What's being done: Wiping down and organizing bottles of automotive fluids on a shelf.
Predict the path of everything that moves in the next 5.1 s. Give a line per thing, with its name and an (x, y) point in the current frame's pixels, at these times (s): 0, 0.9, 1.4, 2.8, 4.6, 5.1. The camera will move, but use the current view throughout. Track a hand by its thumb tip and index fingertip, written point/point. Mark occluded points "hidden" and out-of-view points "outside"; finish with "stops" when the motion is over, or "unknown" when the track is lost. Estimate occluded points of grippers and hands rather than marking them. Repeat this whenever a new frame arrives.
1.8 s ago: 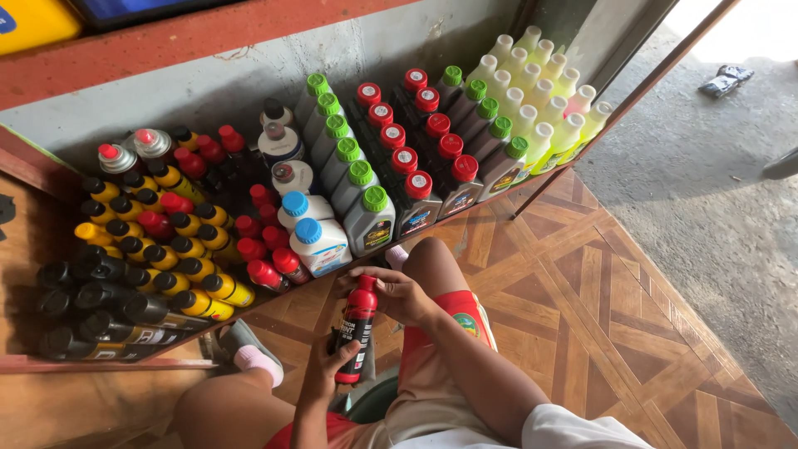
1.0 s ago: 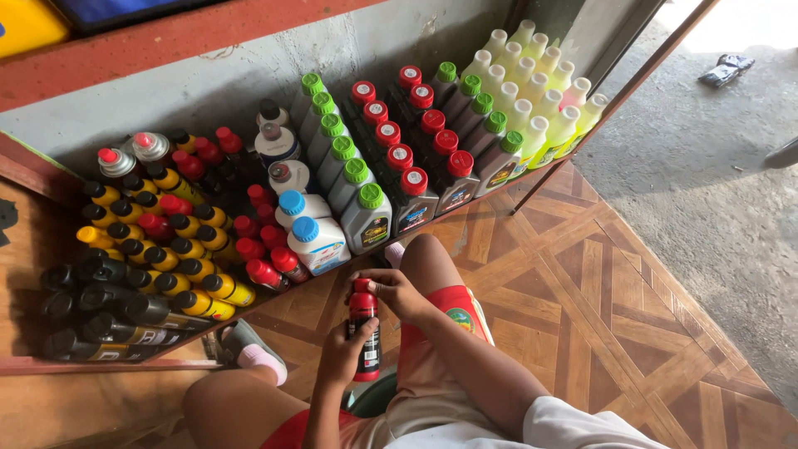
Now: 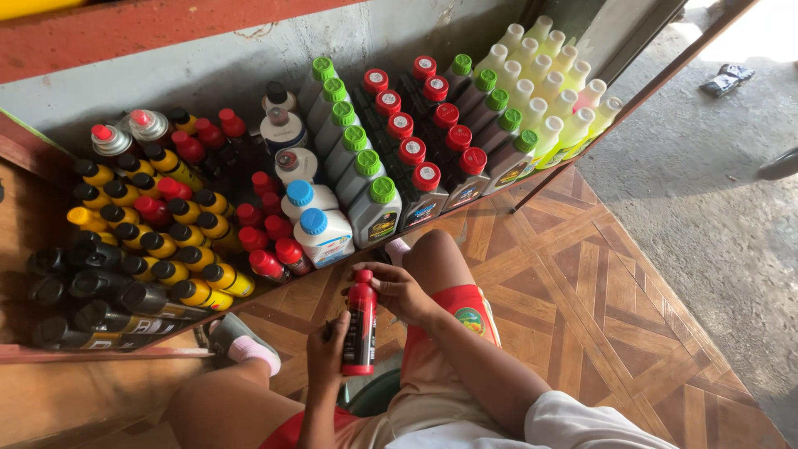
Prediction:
red bottle with black label: (360, 324) (365, 326) (366, 322) (225, 209) stops
small gray cloth: (330, 332) hidden hidden (253, 290) (242, 294) (245, 298)
left hand: (347, 319)/(354, 338) (365, 322)/(372, 334) (380, 325)/(369, 311) (250, 299)/(251, 287) (237, 304)/(230, 291) (240, 304)/(232, 293)
right hand: (372, 281)/(355, 268) (374, 285)/(365, 273) (366, 284)/(366, 277) (255, 189)/(235, 163) unknown

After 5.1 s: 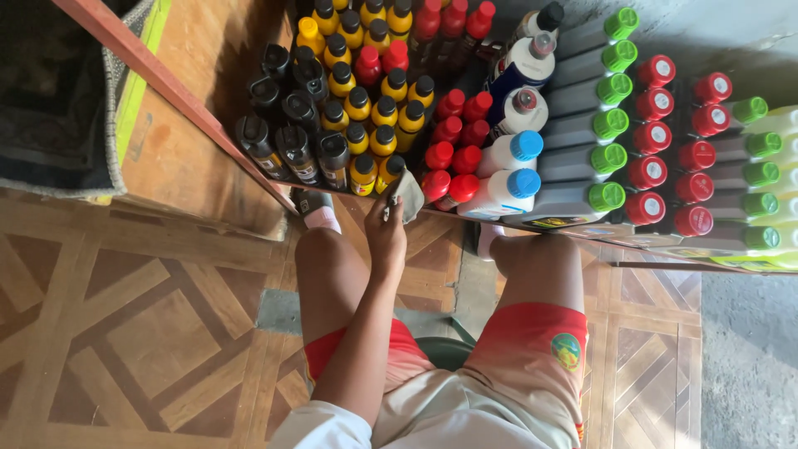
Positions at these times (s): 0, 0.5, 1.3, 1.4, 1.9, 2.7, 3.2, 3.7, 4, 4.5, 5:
red bottle with dark red printed label: (468, 42) (468, 42) (478, 24) (484, 29) (517, 52) (437, 265) (425, 272) (429, 282) (427, 271) (434, 267) (434, 261)
small gray cloth: (407, 196) (408, 199) (399, 207) (399, 211) (385, 216) (423, 260) (403, 238) (407, 233) (410, 230) (420, 228) (424, 227)
left hand: (400, 198)/(397, 182) (401, 199)/(396, 184) (401, 202)/(397, 202) (398, 203)/(395, 204) (388, 212)/(393, 198) (458, 250)/(440, 235) (421, 228)/(409, 229) (420, 228)/(417, 236) (430, 218)/(423, 227) (444, 225)/(425, 219) (456, 232)/(428, 217)

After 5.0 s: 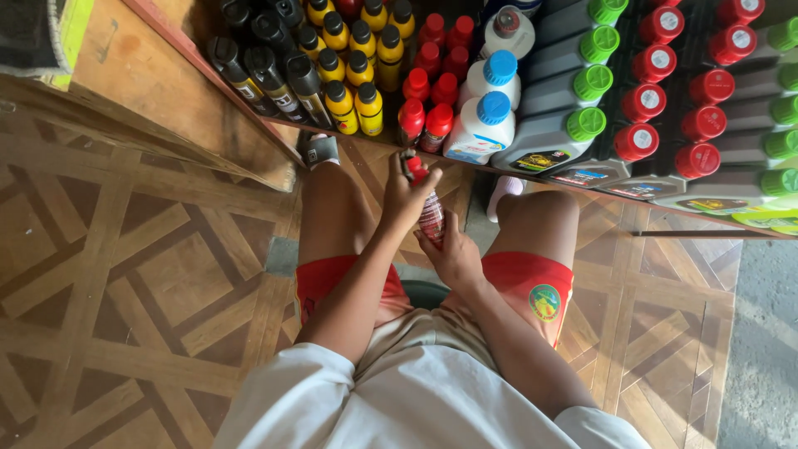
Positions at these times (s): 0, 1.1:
red bottle with dark red printed label: (426, 206) (454, 245)
left hand: (439, 167)/(414, 156) (466, 205)/(480, 223)
right hand: (416, 234)/(440, 216) (492, 204)/(482, 185)

